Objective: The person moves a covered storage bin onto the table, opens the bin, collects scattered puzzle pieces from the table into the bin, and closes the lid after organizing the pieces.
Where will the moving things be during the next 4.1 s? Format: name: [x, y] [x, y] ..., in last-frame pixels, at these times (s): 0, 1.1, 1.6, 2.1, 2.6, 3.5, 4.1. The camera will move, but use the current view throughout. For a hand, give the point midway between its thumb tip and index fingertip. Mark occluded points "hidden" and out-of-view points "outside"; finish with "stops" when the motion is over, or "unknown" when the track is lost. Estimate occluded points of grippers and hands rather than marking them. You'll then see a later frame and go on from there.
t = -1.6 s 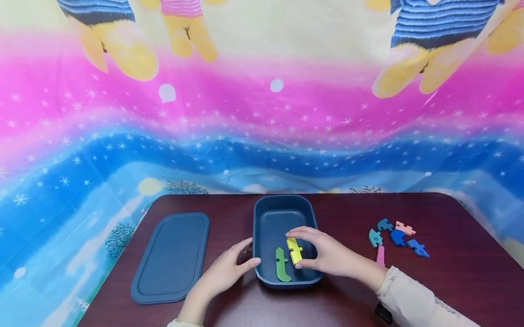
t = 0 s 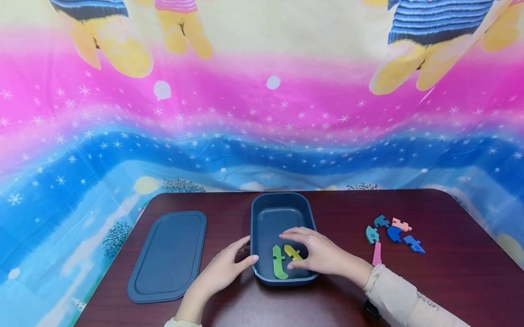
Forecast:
right hand: [286, 253] [301, 247] [315, 246] [330, 245] [341, 248] [368, 256] [379, 253]

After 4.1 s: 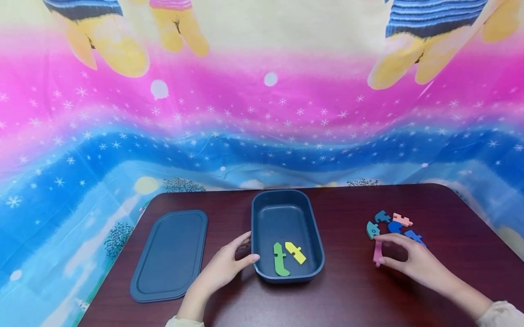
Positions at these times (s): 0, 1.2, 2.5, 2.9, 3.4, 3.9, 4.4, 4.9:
long pink puzzle piece: [378, 253] [378, 252] [383, 253] [382, 252] [376, 255] [368, 253] [357, 248] [340, 246]
right hand: [380, 249] [380, 249] [377, 253] [377, 252] [370, 255] [362, 252] [347, 248] [331, 247]

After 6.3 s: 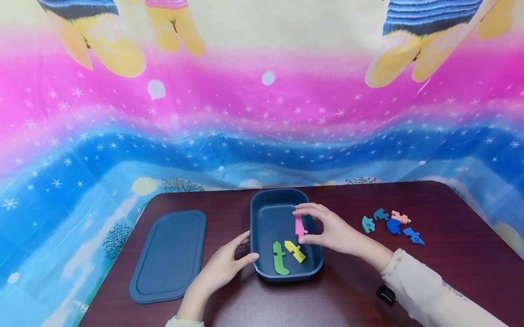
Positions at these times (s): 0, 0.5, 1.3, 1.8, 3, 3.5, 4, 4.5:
long pink puzzle piece: [300, 227] [292, 227] [283, 231] [279, 229] [277, 237] stops
right hand: [298, 228] [290, 229] [282, 231] [278, 230] [277, 229] [279, 228] [284, 228] [295, 230]

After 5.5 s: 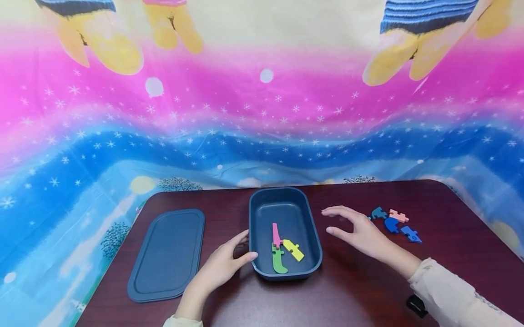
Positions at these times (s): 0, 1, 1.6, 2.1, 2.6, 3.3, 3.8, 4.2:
right hand: [327, 221] [353, 227] [367, 227] [367, 225] [367, 221] [364, 222] [361, 225] [362, 226]

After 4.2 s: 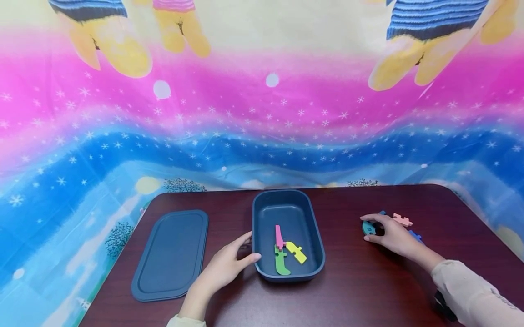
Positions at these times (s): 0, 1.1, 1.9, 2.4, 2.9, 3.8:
light teal puzzle piece: [368, 228] [357, 228] [339, 226] [328, 226] [316, 226] [300, 224]
right hand: [365, 229] [354, 229] [338, 226] [326, 227] [313, 227] [296, 225]

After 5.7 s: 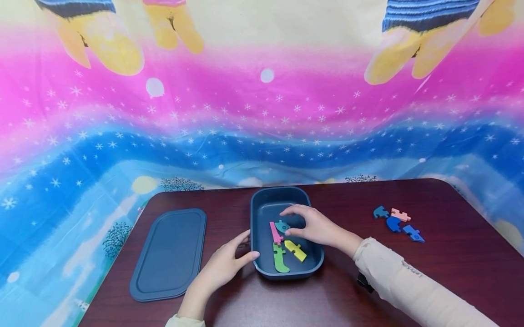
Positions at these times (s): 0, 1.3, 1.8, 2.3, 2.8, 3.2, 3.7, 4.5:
right hand: [286, 225] [319, 224] [335, 221] [351, 223] [365, 225] [376, 223] [388, 223] [406, 224]

